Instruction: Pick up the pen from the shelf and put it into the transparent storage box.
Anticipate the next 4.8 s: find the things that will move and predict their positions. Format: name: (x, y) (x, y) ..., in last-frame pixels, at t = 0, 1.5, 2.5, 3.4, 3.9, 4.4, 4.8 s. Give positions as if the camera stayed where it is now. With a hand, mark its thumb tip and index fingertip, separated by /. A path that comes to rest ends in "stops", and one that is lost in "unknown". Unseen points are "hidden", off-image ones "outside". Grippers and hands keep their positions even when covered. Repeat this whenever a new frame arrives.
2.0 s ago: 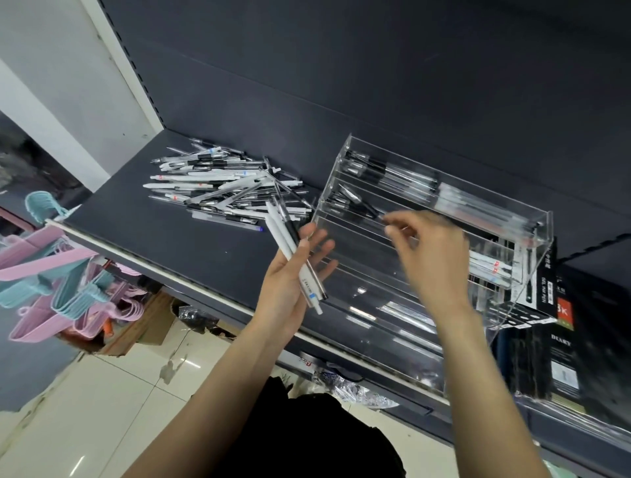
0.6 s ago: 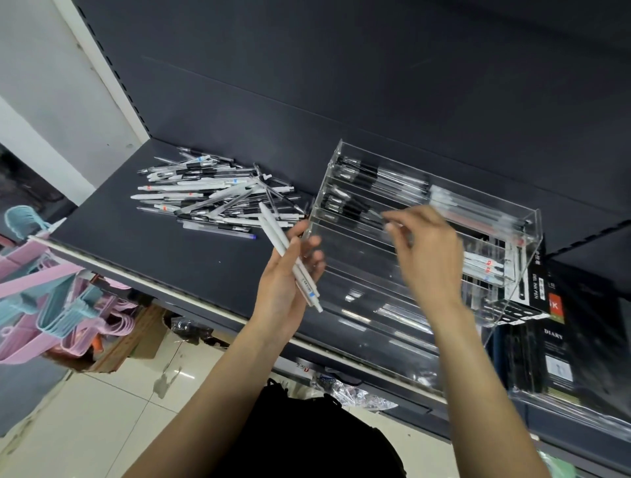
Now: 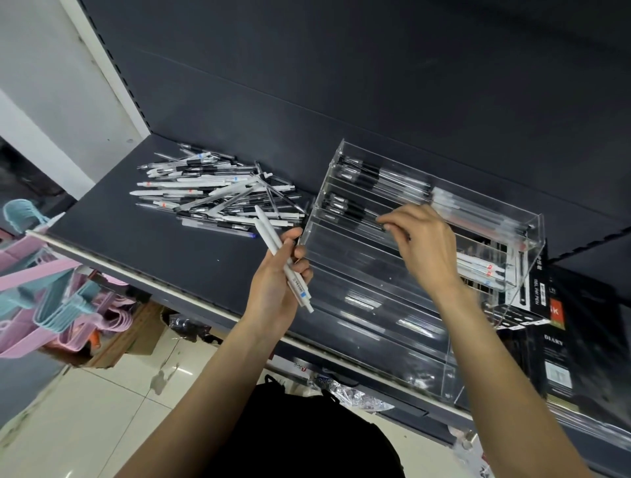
white pen: (283, 252) (453, 244) (477, 251) hidden hidden hidden hidden
white pen: (284, 265) (398, 280) (437, 277) (459, 249) (462, 248) hidden hidden
left hand: (291, 240)/(305, 231) (402, 279)/(399, 272) (446, 284)/(439, 266) (421, 253)/(422, 246) (241, 236)/(248, 230) (195, 232)/(195, 205) (195, 239)/(194, 221)
right hand: (387, 223)/(379, 218) (503, 278)/(485, 269) (460, 306)/(459, 291) (522, 275)/(480, 255) (344, 275)/(332, 259) (232, 238)/(226, 215) (229, 235)/(228, 212)

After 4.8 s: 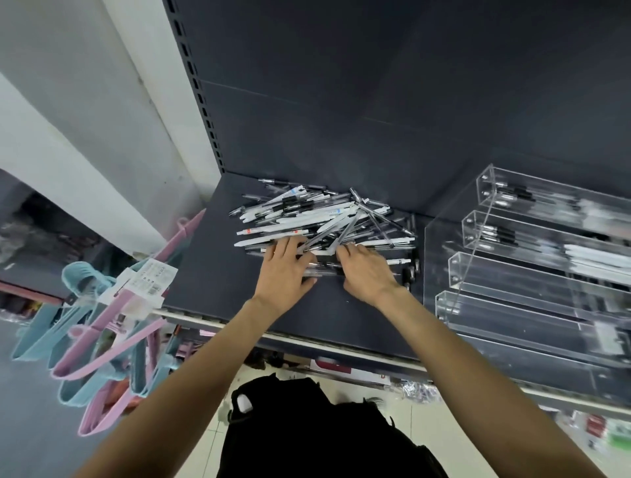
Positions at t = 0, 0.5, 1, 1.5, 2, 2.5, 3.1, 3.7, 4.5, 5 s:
frosted pen with blue end: (323, 273) (331, 258) (340, 240) (351, 217) (342, 232) (345, 243) (323, 266) (317, 259) (314, 242) (461, 297)
white pen: (394, 262) (388, 269) (378, 262) (364, 252) (351, 253) (355, 258) (338, 289) (328, 291) (295, 237) (453, 276)
clear pen with black grip: hidden hidden hidden (389, 229) (370, 238) hidden hidden hidden (285, 239) (445, 274)
clear pen with black grip: hidden hidden hidden (346, 217) (335, 234) (337, 248) (314, 269) (305, 277) (271, 241) (431, 279)
left hand: (311, 282)/(306, 263) (326, 283)/(320, 268) (308, 242)/(299, 248) (349, 244)/(361, 253) (344, 259)/(355, 264) (360, 273)/(361, 278) (335, 294)/(355, 296) (320, 309)/(340, 309) (309, 254)/(322, 249) (455, 297)/(470, 295)
right hand: (351, 273)/(341, 248) (354, 264)/(346, 262) (398, 219)/(402, 219) (388, 200)/(387, 204) (366, 222)/(357, 212) (340, 242)/(347, 234) (322, 236)/(317, 225) (316, 215)/(320, 213) (324, 286)/(328, 282) (482, 313)/(485, 312)

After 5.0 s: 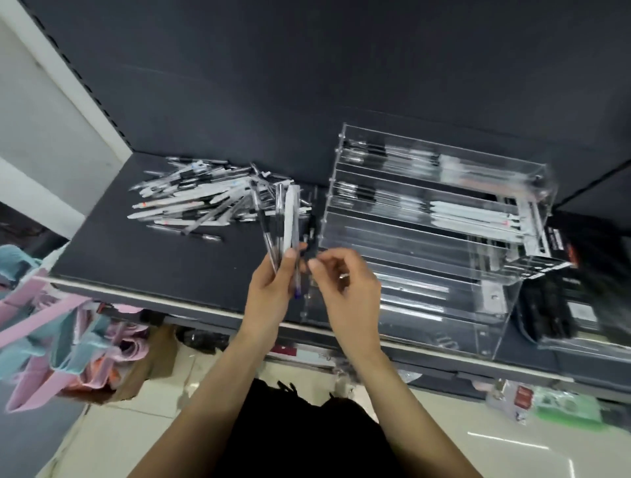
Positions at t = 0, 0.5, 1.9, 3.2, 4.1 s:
frosted pen with blue end: (297, 246) (535, 187) (499, 171) stops
white pen: (288, 227) (455, 208) (465, 226) (509, 208) hidden
clear pen with black grip: (279, 225) (451, 209) (464, 213) (430, 225) (371, 190)
clear pen with black grip: (264, 229) (439, 205) (452, 210) (422, 222) (314, 218)
left hand: (291, 247)/(307, 244) (458, 233)/(472, 236) (479, 237)/(486, 245) (445, 234)/(456, 247) (324, 237)/(351, 233)
right hand: (310, 260)/(315, 258) (521, 202)/(515, 196) (471, 226)/(461, 230) (430, 220)/(422, 222) (396, 192)/(382, 192)

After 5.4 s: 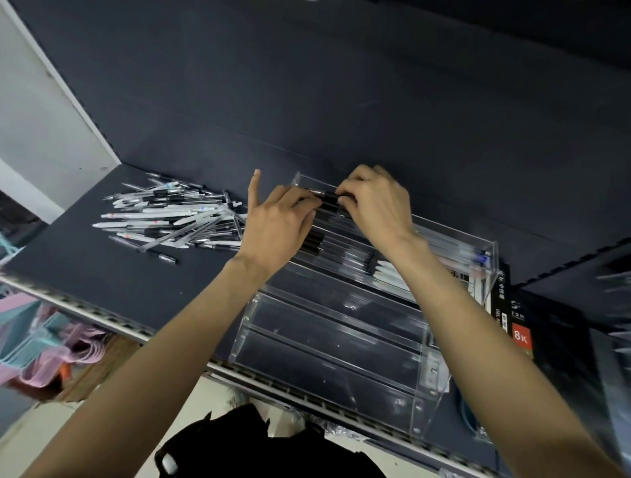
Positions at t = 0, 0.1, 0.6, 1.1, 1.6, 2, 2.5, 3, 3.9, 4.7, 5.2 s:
clear pen with black grip: hidden hidden hidden hidden hidden hidden (187, 271) (179, 280) (135, 270) (121, 276) (121, 298)
clear pen with black grip: hidden hidden hidden hidden hidden hidden hidden hidden (137, 280) (122, 286) (117, 309)
clear pen with black grip: hidden hidden hidden hidden hidden hidden hidden hidden (131, 268) (114, 276) (114, 294)
clear pen with black grip: hidden hidden hidden hidden hidden hidden hidden hidden (124, 261) (105, 286) (108, 292)
left hand: (308, 209)/(313, 202) (307, 204)/(309, 201) (306, 206)/(306, 202) (91, 270)/(108, 271) (131, 261)/(138, 241) (138, 265)/(145, 256) (175, 286)/(180, 263) (161, 291)/(170, 259) (131, 241)/(165, 242) (121, 259)/(136, 246) (126, 288)/(149, 272)
right hand: (341, 192)/(340, 188) (339, 195)/(336, 190) (359, 202)/(345, 192) (222, 289)/(203, 274) (225, 280)/(245, 260) (190, 281)/(208, 270) (211, 288)/(199, 257) (194, 281)/(202, 269) (133, 246)/(122, 287) (121, 262)/(148, 243) (139, 176)/(137, 188)

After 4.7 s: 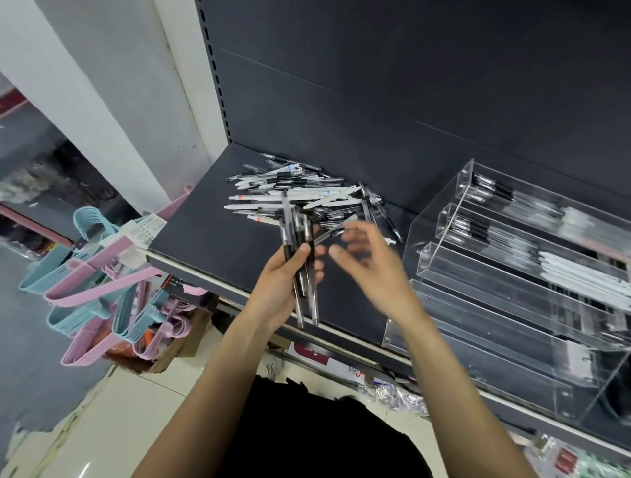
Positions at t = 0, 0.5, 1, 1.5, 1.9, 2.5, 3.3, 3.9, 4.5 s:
clear pen with black grip: (308, 261) (304, 283) (307, 237) (362, 274) (479, 328) (541, 306) hidden hidden hidden
clear pen with black grip: (310, 271) (301, 293) (302, 245) (356, 271) (470, 325) (478, 329) (445, 312) (485, 275) (459, 280)
clear pen with black grip: (301, 261) (296, 278) (297, 246) (351, 270) (466, 326) (474, 331) (441, 318) (408, 318) (426, 318)
clear pen with black grip: (293, 271) (290, 276) (289, 248) (346, 265) (461, 326) (469, 332) (436, 322) (403, 321) (420, 323)
left hand: (308, 244)/(319, 232) (311, 273)/(327, 258) (304, 235)/(319, 221) (367, 256)/(380, 242) (479, 316)/(492, 295) (487, 320)/(487, 297) (453, 301)/(446, 273) (410, 301)/(413, 278) (420, 298)/(435, 280)
right hand: (327, 249)/(338, 229) (347, 162)/(350, 175) (328, 263)/(328, 254) (368, 307)/(376, 293) (485, 353)/(492, 347) (560, 329)/(556, 320) (488, 313)/(476, 303) (506, 288)/(499, 278) (493, 281)/(471, 270)

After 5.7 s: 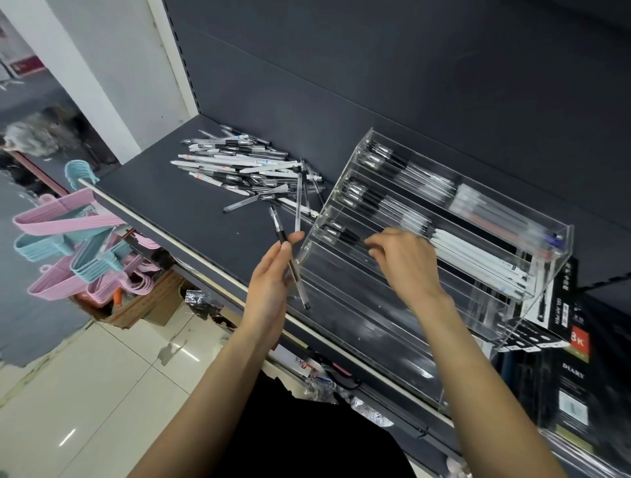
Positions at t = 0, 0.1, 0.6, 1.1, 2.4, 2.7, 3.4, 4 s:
clear pen with black grip: (290, 258) (289, 253) (404, 240) (368, 240) hidden hidden hidden hidden
frosted translucent pen: (255, 198) (255, 198) (255, 198) (255, 198) (238, 185) (199, 160) (231, 198) (269, 212)
frosted translucent pen: (299, 202) (299, 202) (299, 202) (299, 202) (295, 189) (248, 181) (292, 192) (302, 226)
left hand: (288, 243)/(309, 236) (291, 242)/(306, 230) (372, 261)/(364, 241) (343, 254)/(343, 238) (234, 188)/(241, 186) (200, 165)/(212, 151) (234, 189)/(248, 178) (270, 207)/(263, 189)
right hand: (369, 246)/(366, 234) (370, 245)/(368, 234) (424, 262)/(423, 251) (405, 276)/(399, 268) (301, 201)/(306, 195) (242, 182)/(250, 165) (287, 198)/(284, 188) (293, 228)/(305, 217)

